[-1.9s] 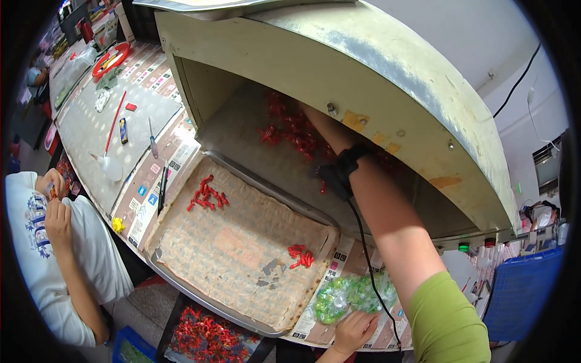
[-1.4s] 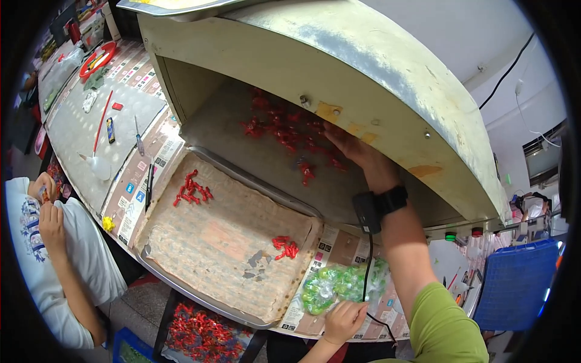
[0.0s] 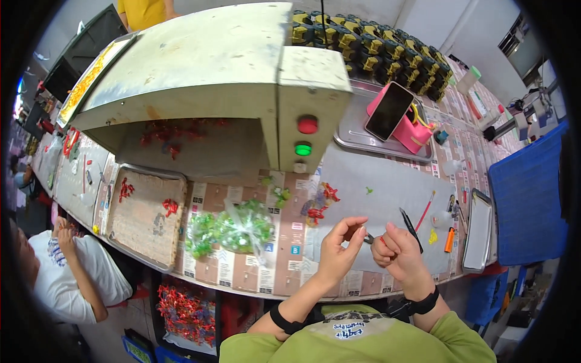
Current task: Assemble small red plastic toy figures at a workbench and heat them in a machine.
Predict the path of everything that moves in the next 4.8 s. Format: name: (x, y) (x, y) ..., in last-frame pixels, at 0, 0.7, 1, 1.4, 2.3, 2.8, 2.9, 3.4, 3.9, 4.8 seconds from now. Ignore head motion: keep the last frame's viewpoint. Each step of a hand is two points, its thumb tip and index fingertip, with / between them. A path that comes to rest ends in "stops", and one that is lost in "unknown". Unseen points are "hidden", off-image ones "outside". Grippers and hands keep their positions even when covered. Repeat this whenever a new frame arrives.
red plastic toy figure: hidden (406, 274) (379, 292) (376, 280) (378, 287) (376, 287) (370, 286) (367, 287) (372, 286) (372, 278)
left hand: (361, 230)/(363, 220) (396, 285)/(400, 268) (366, 293)/(371, 280) (376, 288)/(375, 272) (375, 295)/(379, 278) (375, 294)/(377, 275) (375, 292)/(375, 269) (380, 297)/(372, 260) (384, 296)/(375, 260) (382, 284)/(376, 257)
right hand: (393, 222)/(400, 250) (420, 251)/(411, 272) (415, 282)/(373, 274) (416, 278)/(394, 262) (392, 290)/(394, 283) (392, 290)/(394, 284) (402, 279)/(402, 275) (449, 230)/(451, 227) (456, 227)/(459, 229) (450, 229)/(455, 224)

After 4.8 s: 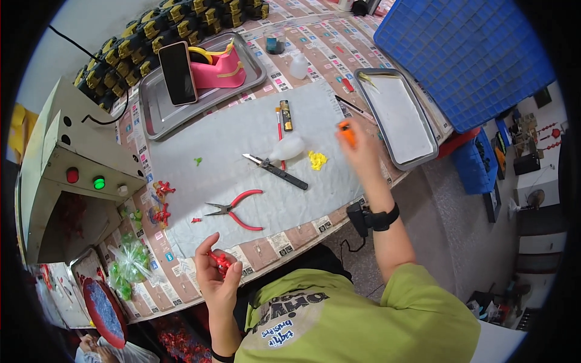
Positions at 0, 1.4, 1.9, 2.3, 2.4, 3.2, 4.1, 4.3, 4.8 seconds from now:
red plastic toy figure: (221, 262) (212, 262) (211, 263) (213, 264) (216, 266) (215, 270) (223, 273) (225, 272) (234, 274)
orange lighter: (347, 134) (333, 126) (329, 126) (331, 126) (332, 125) (355, 142) (335, 138) (323, 149) (323, 149)
translucent glue bottle with dark nozzle: (289, 148) (289, 148) (289, 148) (289, 148) (289, 148) (320, 129) (306, 139) stops
left hand: (240, 263)/(214, 236) (231, 263)/(206, 239) (228, 262)/(204, 238) (233, 262)/(207, 238) (235, 263)/(209, 239) (237, 267)/(207, 241) (247, 272)/(212, 242) (250, 273)/(212, 238) (260, 280)/(222, 238)
right hand: (337, 137)/(342, 127) (320, 125)/(334, 124) (320, 123)/(333, 129) (320, 124)/(332, 128) (322, 121)/(332, 125) (312, 132)/(325, 126) (318, 138)/(333, 121) (293, 183)/(291, 171) (236, 272)/(236, 265)

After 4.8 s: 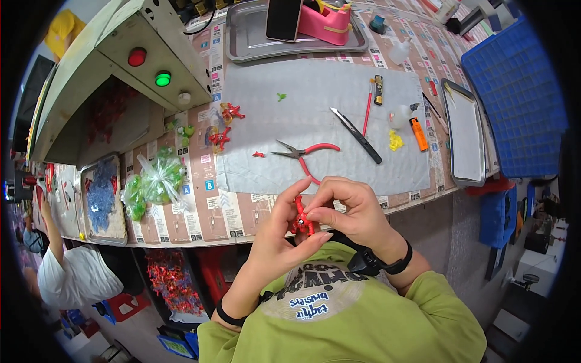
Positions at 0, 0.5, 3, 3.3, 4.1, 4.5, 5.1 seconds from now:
red plastic toy figure: (302, 221) (287, 218) (292, 219) (291, 217) (296, 214) (292, 215) (295, 224)
translucent glue bottle with dark nozzle: (400, 116) (400, 116) (374, 191) (435, 131) (403, 113) stops
left hand: (323, 236)/(302, 178) (307, 228)/(292, 182) (318, 231)/(305, 185) (316, 231)/(304, 184) (321, 229)/(298, 174) (310, 238)/(265, 176) (293, 230)/(289, 218)
right hand: (309, 219)/(311, 211) (410, 121)/(420, 115) (375, 199)/(380, 180) (441, 138)/(432, 119) (401, 155)/(403, 146) (307, 231)/(310, 221) (319, 230)/(310, 215)

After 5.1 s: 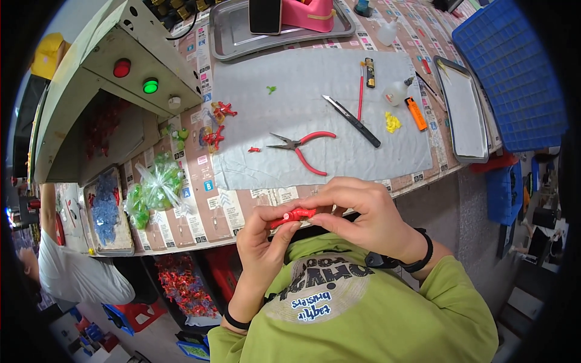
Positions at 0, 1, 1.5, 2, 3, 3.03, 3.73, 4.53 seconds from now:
red plastic toy figure: (294, 216) (307, 226) (311, 228) (312, 227) (313, 226) (313, 226) (307, 224) (277, 213)
left hand: (293, 222)/(288, 210) (308, 231)/(300, 223) (313, 232)/(301, 224) (315, 232)/(304, 223) (315, 232)/(304, 223) (315, 232)/(304, 223) (305, 229)/(296, 221) (272, 212)/(269, 205)
right hand: (319, 220)/(308, 205) (327, 230)/(320, 218) (329, 230)/(323, 219) (330, 230)/(324, 218) (329, 228)/(323, 219) (329, 228)/(323, 219) (327, 227)/(324, 217) (302, 219)/(305, 213)

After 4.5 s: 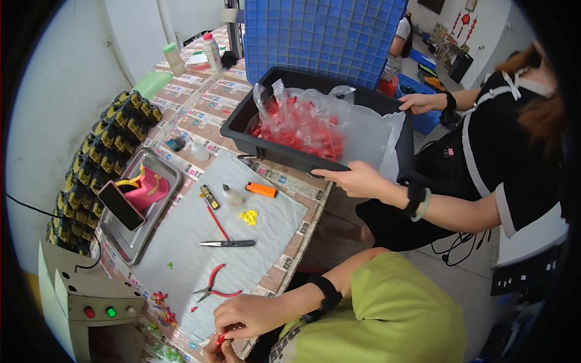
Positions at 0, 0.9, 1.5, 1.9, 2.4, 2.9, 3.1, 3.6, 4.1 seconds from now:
red plastic toy figure: (221, 340) (218, 328) (223, 319) (225, 318) (227, 316) (226, 316) (225, 317) (224, 323) (224, 327)
left hand: (222, 340)/(218, 337) (220, 329)/(218, 328) (226, 321)/(222, 319) (227, 321)/(223, 319) (228, 320)/(225, 317) (228, 320)/(224, 317) (228, 320)/(223, 318) (228, 325)/(223, 322) (227, 329)/(221, 325)
right hand: (231, 336)/(230, 332) (230, 323)/(230, 320) (235, 314)/(235, 311) (238, 313)/(237, 310) (240, 312)/(240, 308) (238, 312)/(240, 306) (236, 314)/(237, 308) (234, 321)/(234, 314) (233, 325)/(233, 319)

